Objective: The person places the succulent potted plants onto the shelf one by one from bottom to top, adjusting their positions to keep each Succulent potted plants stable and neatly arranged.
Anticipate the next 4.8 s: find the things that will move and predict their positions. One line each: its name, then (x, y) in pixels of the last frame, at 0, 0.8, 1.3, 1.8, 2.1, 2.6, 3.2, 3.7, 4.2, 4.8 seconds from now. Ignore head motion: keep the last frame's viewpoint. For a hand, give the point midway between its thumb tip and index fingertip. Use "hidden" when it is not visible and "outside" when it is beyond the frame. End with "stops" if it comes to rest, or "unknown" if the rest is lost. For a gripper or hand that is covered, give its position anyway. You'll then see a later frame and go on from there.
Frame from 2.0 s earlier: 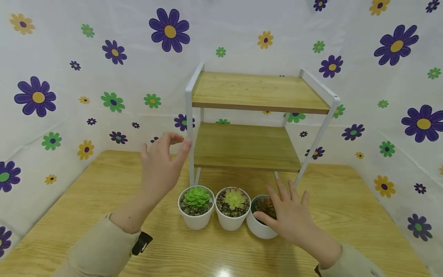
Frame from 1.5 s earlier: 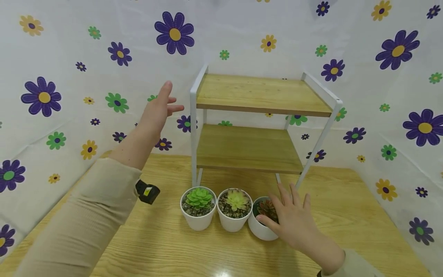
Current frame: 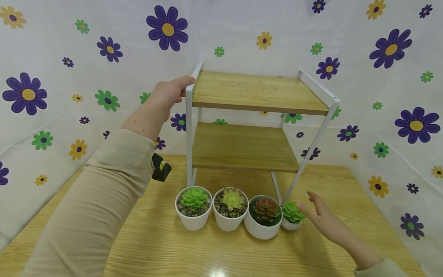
small green succulent in small round white pot: (292, 216) (292, 216) (294, 215) (306, 209) (302, 198) (272, 168) (230, 146) (219, 141) stops
right hand: (290, 194) (280, 211) (281, 210) (292, 205) (288, 196) (258, 166) (221, 144) (212, 138) (212, 139) (221, 147)

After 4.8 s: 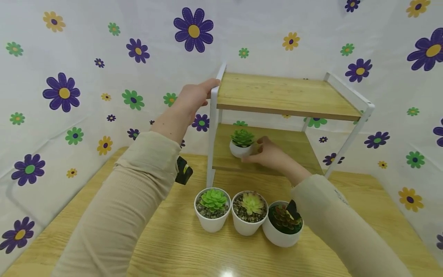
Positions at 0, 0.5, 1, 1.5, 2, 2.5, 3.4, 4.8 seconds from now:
reddish succulent in wide white pot: (283, 223) (283, 223) (283, 223) (283, 223) (285, 222) (285, 224) (296, 227) (297, 158)
right hand: (242, 148) (263, 159) (288, 188) (286, 209) (280, 214) (280, 217) (291, 217) (294, 154)

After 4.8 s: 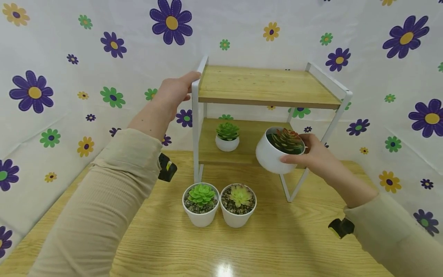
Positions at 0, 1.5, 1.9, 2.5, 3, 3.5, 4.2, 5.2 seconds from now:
reddish succulent in wide white pot: (280, 149) (271, 137) stops
right hand: (278, 146) (270, 132) (275, 139) (281, 160) (274, 186) (262, 197) (241, 199) (240, 197)

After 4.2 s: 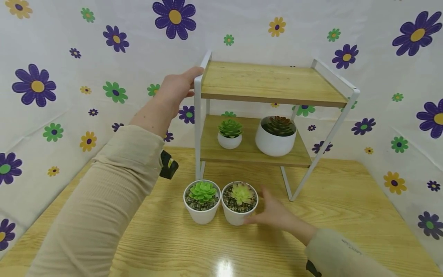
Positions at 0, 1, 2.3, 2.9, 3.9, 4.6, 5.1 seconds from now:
yellow-green succulent in tapered white pot: (239, 203) (247, 204) (276, 106) (259, 53) (240, 52) stops
right hand: (242, 197) (241, 195) (269, 99) (251, 49) (230, 49) (237, 47) (245, 81)

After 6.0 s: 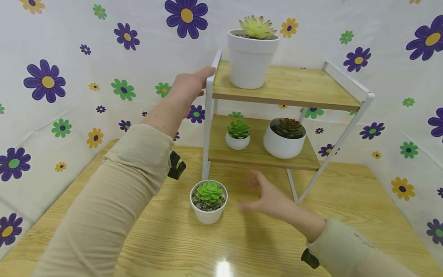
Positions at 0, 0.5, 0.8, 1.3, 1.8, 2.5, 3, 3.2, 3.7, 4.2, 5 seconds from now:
bright green succulent in tapered white pot: (208, 202) (208, 202) (208, 202) (208, 201) (208, 202) (227, 205) (253, 204) (268, 201) (299, 194) (332, 162) (349, 60)
right hand: (234, 183) (224, 190) (219, 192) (212, 193) (206, 193) (223, 196) (248, 195) (260, 192) (290, 184) (324, 150) (336, 58)

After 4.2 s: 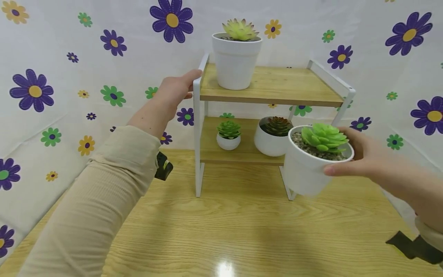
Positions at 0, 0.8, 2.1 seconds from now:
bright green succulent in tapered white pot: (316, 158) (327, 59) (302, 59)
right hand: (310, 146) (316, 57) (288, 56)

